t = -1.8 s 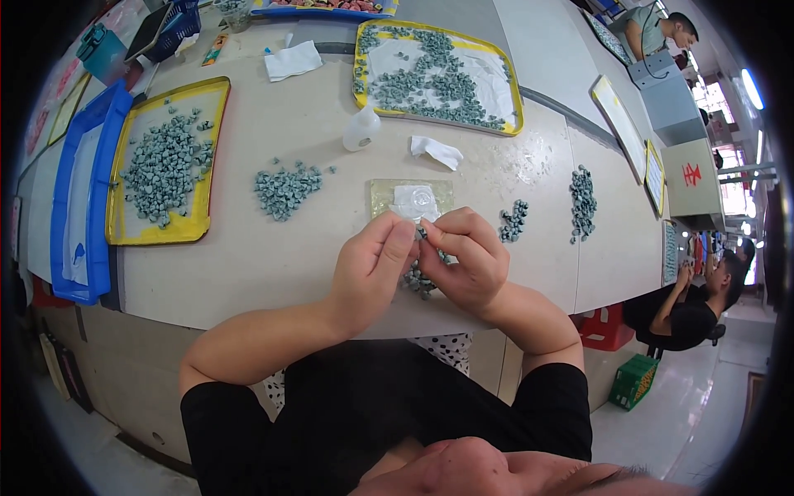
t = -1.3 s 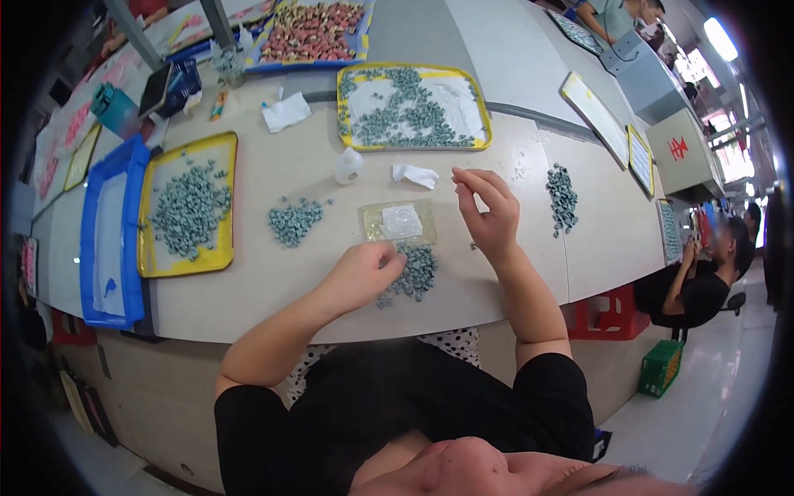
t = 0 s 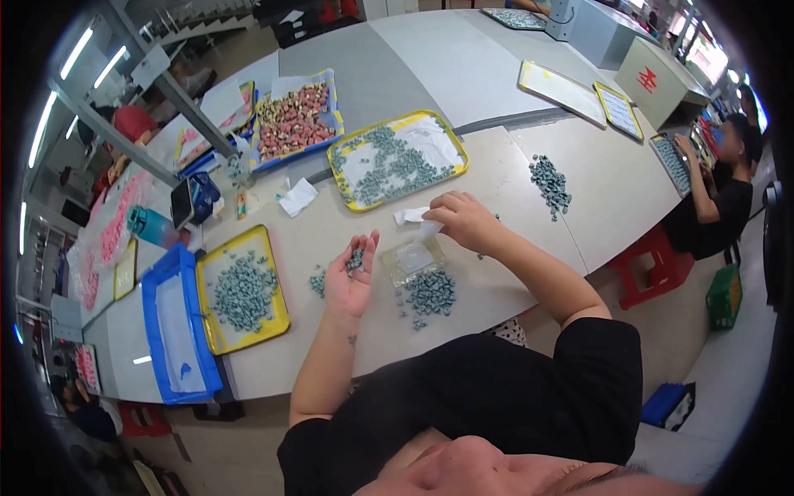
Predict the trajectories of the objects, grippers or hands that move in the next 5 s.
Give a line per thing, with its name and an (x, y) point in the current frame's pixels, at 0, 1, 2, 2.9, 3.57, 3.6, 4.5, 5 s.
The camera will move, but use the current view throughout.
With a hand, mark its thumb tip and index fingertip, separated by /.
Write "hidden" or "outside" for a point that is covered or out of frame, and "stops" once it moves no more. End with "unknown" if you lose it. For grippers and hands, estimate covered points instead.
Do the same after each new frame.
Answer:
small white glue bottle: (431, 227) (436, 217) (367, 220) stops
handful of gray-green parts: (355, 260) (337, 260) (333, 265) hidden hidden hidden hidden hidden
small gray-green plastic part: hidden hidden hidden hidden (370, 242) (368, 242) (358, 243) (330, 262)
left hand: (349, 249)/(356, 239) (332, 244)/(341, 240) (330, 245)/(336, 242) (351, 249)/(362, 249) (341, 249)/(346, 264) (341, 249)/(346, 265) (334, 252)/(332, 278) (324, 254)/(320, 279)
right hand: (443, 233)/(427, 219) (409, 221)/(387, 215) (373, 219)/(365, 207) (395, 233)/(393, 229) (382, 248)/(374, 240) (381, 250)/(372, 241) (362, 246)/(362, 243) (337, 265)/(332, 259)

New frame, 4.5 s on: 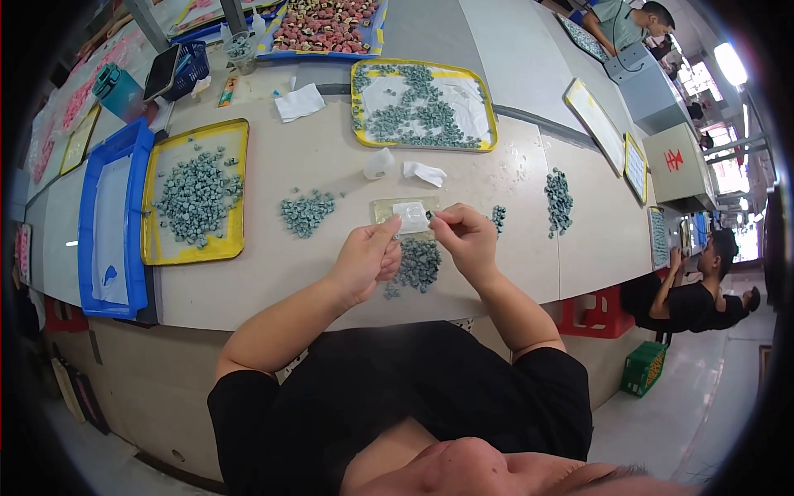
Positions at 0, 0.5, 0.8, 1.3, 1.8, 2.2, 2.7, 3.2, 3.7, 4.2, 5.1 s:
small gray-green plastic part: (429, 216) (384, 228) (381, 226) (377, 228) (373, 231) (376, 233) (389, 233) (392, 227) hidden hidden hidden
left hand: (396, 217)/(380, 251) (375, 211)/(358, 245) (371, 211)/(360, 242) (368, 211)/(367, 240) (363, 221)/(361, 246) (368, 223)/(363, 242) (378, 235)/(382, 244) (381, 226)/(382, 245) (401, 233)/(393, 251) (377, 213)/(389, 212) (362, 198)/(373, 199)
right hand: (434, 222)/(435, 219) (391, 235)/(392, 228) (385, 236)/(385, 226) (385, 238)/(384, 228) (374, 242)/(375, 232) (377, 241)/(378, 236) (390, 237)/(396, 232) (396, 234)/(402, 229) (433, 217)/(431, 210) (463, 204)/(464, 197) (429, 212)/(425, 201)

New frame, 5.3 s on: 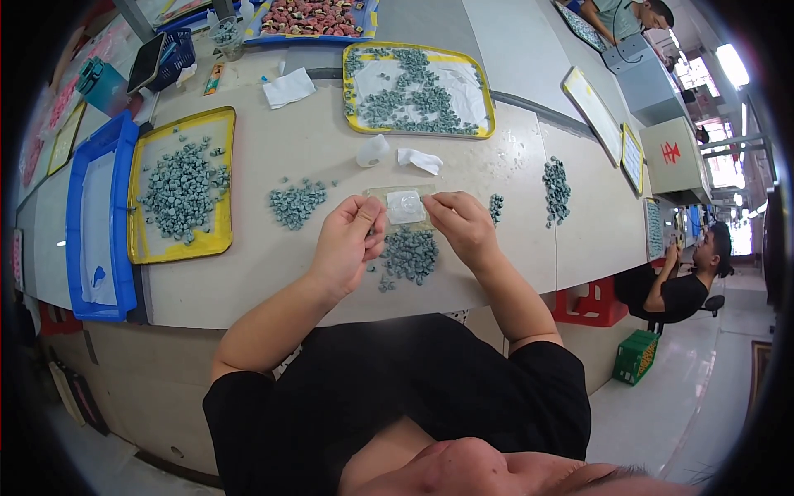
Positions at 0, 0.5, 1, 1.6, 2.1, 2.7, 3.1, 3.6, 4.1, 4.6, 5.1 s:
small gray-green plastic part: (422, 198) (411, 202) (418, 198) (384, 213) (374, 220) (376, 230) (375, 225) hidden hidden hidden hidden
left hand: (373, 200)/(380, 211) (368, 199)/(378, 198) (374, 206)/(377, 209) (367, 205)/(368, 229) (366, 207)/(362, 235) (367, 221)/(367, 244) (364, 220)/(366, 237) (385, 225)/(381, 242) (368, 211)/(374, 210) (375, 210)/(385, 205) (366, 206)/(371, 204)
right hand: (436, 213)/(429, 200) (428, 217)/(419, 203) (425, 203)/(420, 203) (392, 222)/(392, 212) (384, 235)/(381, 221) (378, 240)/(380, 232) (379, 233)/(378, 224) (445, 208)/(444, 198) (455, 207)/(454, 198) (429, 204)/(418, 189) (428, 210)/(424, 203)

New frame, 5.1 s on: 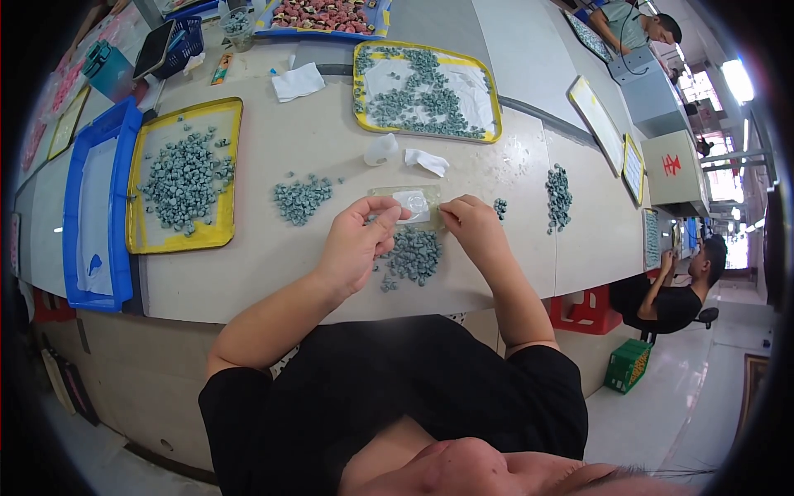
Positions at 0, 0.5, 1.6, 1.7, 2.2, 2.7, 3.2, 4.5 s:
small gray-green plastic part: hidden (424, 202) (410, 216) (405, 219) (405, 222) (407, 219) (403, 216) (421, 215)
left hand: (393, 208)/(397, 206) (387, 203)/(387, 219) (392, 210)/(395, 228) (392, 211)/(395, 229) (394, 221)/(392, 229) (398, 224)/(400, 229) (398, 226)/(396, 228) (415, 216)/(412, 225)
right hand: (448, 215)/(445, 207) (438, 220)/(430, 204) (413, 227)/(417, 217) (412, 226)/(414, 217) (409, 232)/(409, 222) (412, 228)/(412, 214) (412, 226)/(409, 211) (426, 224)/(425, 211)

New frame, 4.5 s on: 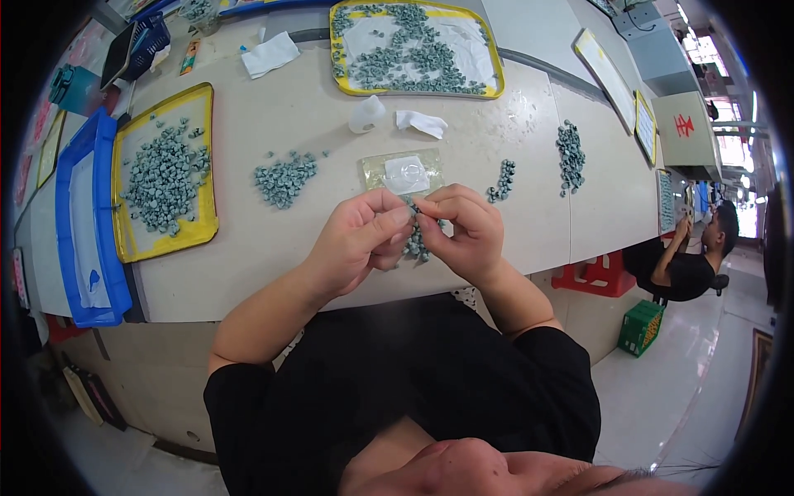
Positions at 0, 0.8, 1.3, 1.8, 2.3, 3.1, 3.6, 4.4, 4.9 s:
handful of gray-green parts: hidden (377, 226) (378, 224) (380, 221) (406, 211) (409, 246) (388, 219) (387, 214) (398, 219)
elongated pile of gray-green parts: (571, 157) (571, 157) (571, 157) (571, 157) (571, 157) (556, 166) (540, 173) (516, 160) (513, 154)
left hand: (402, 210)/(400, 221) (402, 217)/(402, 219) (391, 209)/(389, 225) (388, 202)/(392, 207) (405, 185)/(423, 187) (418, 216)/(437, 220) (385, 182)/(409, 178) (391, 186)/(413, 175) (405, 193)/(417, 185)
right hand: (420, 216)/(417, 201) (419, 212)/(421, 200) (414, 218)/(412, 203) (508, 174)/(523, 148) (534, 163)/(544, 138) (575, 134)/(559, 129) (613, 172)/(606, 154) (538, 152)/(545, 131) (536, 159)/(531, 153)

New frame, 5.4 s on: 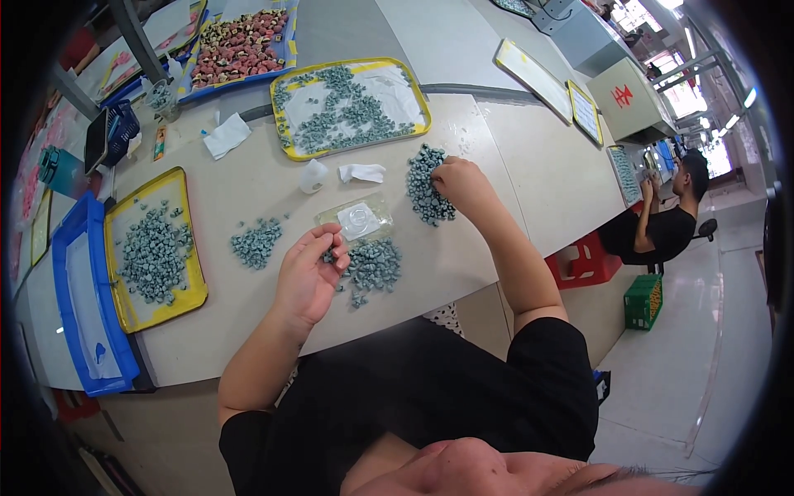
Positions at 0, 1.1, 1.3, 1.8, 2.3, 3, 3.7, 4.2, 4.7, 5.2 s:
handful of gray-green parts: (329, 255) hidden hidden hidden (293, 235) hidden hidden hidden (326, 277) (317, 285)
left hand: (328, 236)/(336, 229) (336, 240)/(345, 244) (335, 237)/(343, 244) (337, 234)/(341, 236) (290, 219)/(294, 217) (315, 280)/(304, 281) (383, 296)/(371, 301) (351, 250)/(351, 271) (316, 245)/(332, 256) (318, 249)/(322, 234)
right hand: (439, 181)/(437, 180) (354, 252)/(344, 237) (353, 252)/(346, 236) (409, 206)/(406, 193) (404, 207)/(401, 200) (412, 211)/(411, 203) (496, 228)/(495, 220) (467, 227)/(464, 216) (453, 226)/(447, 213) (450, 224)/(445, 214)

